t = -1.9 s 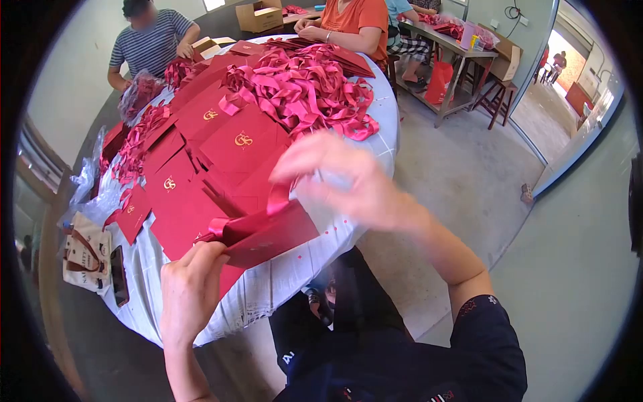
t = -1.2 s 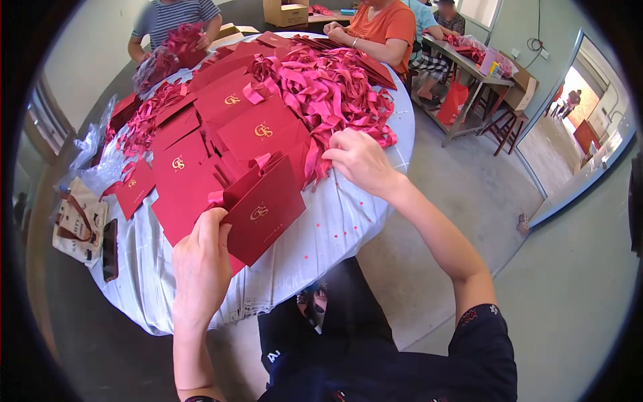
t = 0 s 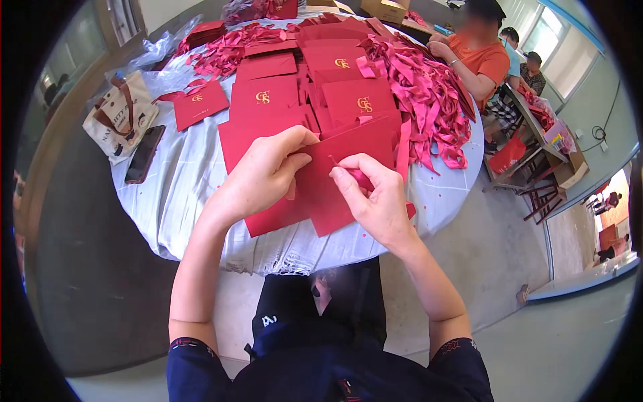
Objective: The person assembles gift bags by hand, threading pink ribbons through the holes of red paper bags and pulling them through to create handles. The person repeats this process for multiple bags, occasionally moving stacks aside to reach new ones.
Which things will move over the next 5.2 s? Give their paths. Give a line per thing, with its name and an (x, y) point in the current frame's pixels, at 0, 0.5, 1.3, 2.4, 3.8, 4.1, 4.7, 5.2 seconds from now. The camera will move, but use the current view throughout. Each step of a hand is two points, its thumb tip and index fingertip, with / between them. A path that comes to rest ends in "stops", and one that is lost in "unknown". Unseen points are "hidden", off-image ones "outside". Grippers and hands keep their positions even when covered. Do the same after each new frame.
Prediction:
red paper gift bag with gold logo: (347, 176) (353, 176) (367, 163) (370, 167) (356, 185) (377, 180) (372, 177) (382, 176)
pink satin ribbon: hidden hidden (362, 136) (374, 142) (343, 146) hidden hidden hidden
pink satin ribbon: (364, 181) (358, 183) (373, 185) (387, 199) (376, 206) (373, 197) (363, 207) (362, 213)
left hand: (305, 158)/(312, 149) (312, 161)/(320, 155) (335, 177)/(347, 165) (342, 191)/(362, 173) (338, 188)/(346, 167) (352, 196)/(365, 176) (346, 183)/(354, 166) (351, 177)/(368, 158)
right hand: (338, 171)/(337, 169) (336, 173)/(337, 176) (353, 173)/(350, 188) (359, 179)/(361, 184) (355, 164)/(352, 165) (355, 101)/(346, 110) (399, 129)/(400, 120) (368, 228)/(367, 224)

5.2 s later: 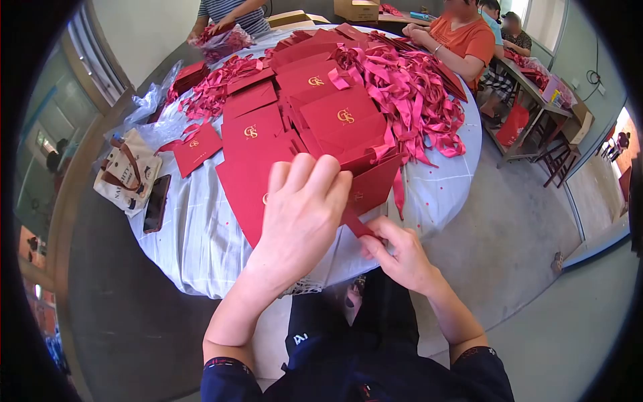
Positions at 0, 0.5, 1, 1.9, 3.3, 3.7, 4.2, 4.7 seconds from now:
red paper gift bag with gold logo: (360, 189) (371, 182) (380, 190) (366, 200) (376, 194) (369, 227) (365, 237) (382, 206)
pink satin ribbon: (357, 225) (390, 221) (400, 215) (386, 219) (406, 197) (404, 205) (404, 215) (426, 184)
left hand: (330, 197)/(341, 175) (359, 186)/(361, 171) (365, 180)/(368, 170) (359, 178)/(372, 169) (390, 219)/(391, 210) (391, 249)/(392, 247) (397, 261)/(397, 263) (389, 243)/(395, 231)
right hand: (365, 238)/(364, 235) (418, 242)/(418, 234) (454, 209)/(439, 205) (384, 187)/(380, 194) (407, 206)/(413, 187) (415, 235)/(412, 227) (417, 247)/(420, 242) (445, 144)/(444, 145)

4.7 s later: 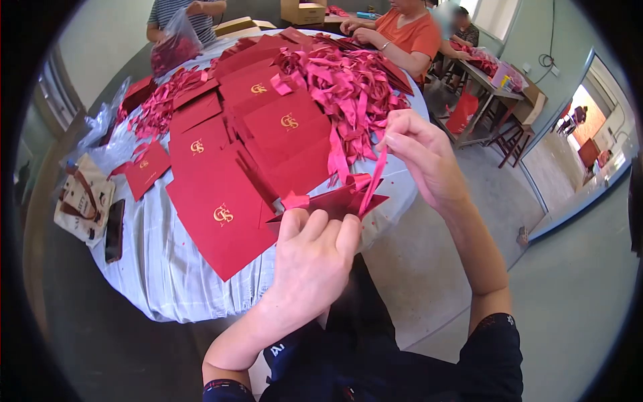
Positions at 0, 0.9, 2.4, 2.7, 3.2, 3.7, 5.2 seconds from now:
red paper gift bag with gold logo: (332, 208) (343, 211) (316, 240) (317, 246) (318, 247) (319, 246) (330, 271)
pink satin ribbon: (374, 181) (336, 191) (304, 206) (301, 213) (306, 221) (312, 219) (322, 237)
left hand: (344, 245)/(347, 231) (302, 209)/(290, 173) (284, 230)/(253, 189) (289, 234)/(257, 191) (291, 236)/(257, 196) (289, 237)/(256, 198) (302, 259)/(282, 220)
right hand: (389, 139)/(389, 141) (370, 146)/(356, 153) (333, 179)/(341, 168) (309, 214)/(308, 204) (317, 219)/(322, 216) (350, 188)/(349, 193) (333, 202)/(330, 216)

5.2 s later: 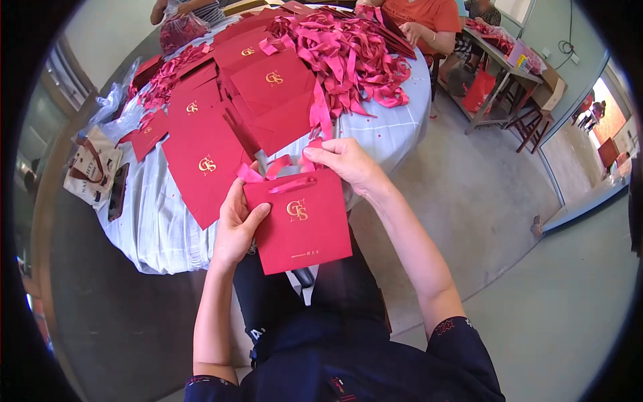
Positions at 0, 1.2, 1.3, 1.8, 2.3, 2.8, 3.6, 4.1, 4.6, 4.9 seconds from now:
red paper gift bag with gold logo: (300, 221) (283, 222) (275, 220) (259, 213) (259, 218) (269, 217) (248, 169) (141, 119) (155, 131) (153, 130)
pink satin ribbon: (294, 184) (279, 187) (270, 189) (247, 180) (269, 165) (264, 144) (241, 127) (124, 110) (143, 121) (142, 122)
left hand: (269, 204)/(255, 165) (223, 129)/(234, 131) (210, 126)/(226, 125) (231, 133)/(238, 126) (269, 177)/(257, 157) (259, 170)/(248, 155) (202, 147)/(216, 142) (125, 118)/(124, 118) (137, 147)/(134, 134) (136, 142)/(130, 132)
right hand: (307, 148)/(305, 164) (298, 169)/(300, 170) (293, 163)/(293, 162) (265, 116)/(261, 120) (285, 115)/(279, 118) (278, 105)/(268, 111) (271, 119)/(261, 119) (290, 156)/(284, 150) (290, 157)/(285, 153) (301, 148)/(295, 143)

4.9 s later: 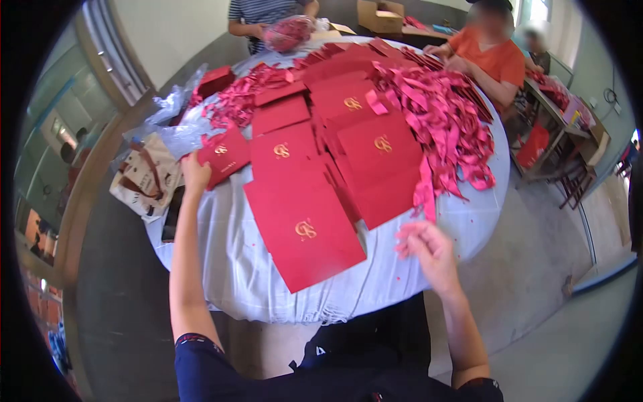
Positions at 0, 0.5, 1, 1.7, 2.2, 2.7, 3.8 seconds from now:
red paper gift bag with gold logo: (305, 230) (305, 230) (305, 230) (305, 230) (312, 239) (316, 249) (329, 231)
pink satin ribbon: (427, 196) (432, 211) (381, 241) (372, 259) (394, 296) (383, 298) (380, 286)
left hand: (203, 163)/(196, 150) (278, 228)/(283, 202) (370, 285)/(386, 246) (352, 265)/(356, 259) (300, 216)/(294, 200) (308, 224)/(302, 207) (308, 255)/(311, 245)
right hand: (411, 235)/(404, 226) (430, 213)/(437, 210) (376, 276)/(373, 268) (415, 242)/(405, 242) (411, 246)/(406, 238) (370, 245)/(368, 244) (373, 235)/(370, 228)

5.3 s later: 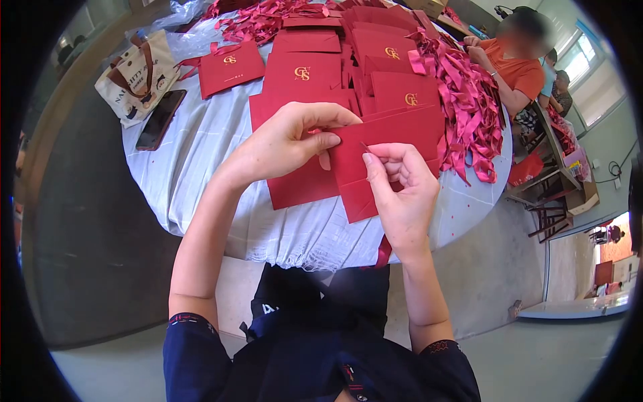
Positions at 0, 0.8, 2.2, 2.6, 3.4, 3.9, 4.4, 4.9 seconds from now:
red paper gift bag with gold logo: (382, 161) (410, 153) (427, 183) (439, 182) (370, 154) (376, 165) (408, 180) (418, 188)
pink satin ribbon: (386, 241) (401, 201) (415, 208) (423, 196) (373, 167) (411, 167) (422, 219) (411, 220)
left hand: (335, 141)/(355, 128) (373, 167)/(387, 150) (390, 177)/(413, 162) (405, 186)/(427, 171) (337, 121)/(338, 106) (371, 125)/(366, 112) (402, 156)/(421, 141) (415, 161)/(433, 149)
right hand: (369, 159)/(373, 151) (391, 166)/(399, 168) (414, 135)/(410, 139) (426, 62)/(417, 64) (403, 219)/(399, 217) (443, 199)/(446, 193) (463, 196)/(456, 189) (426, 186)/(426, 186)

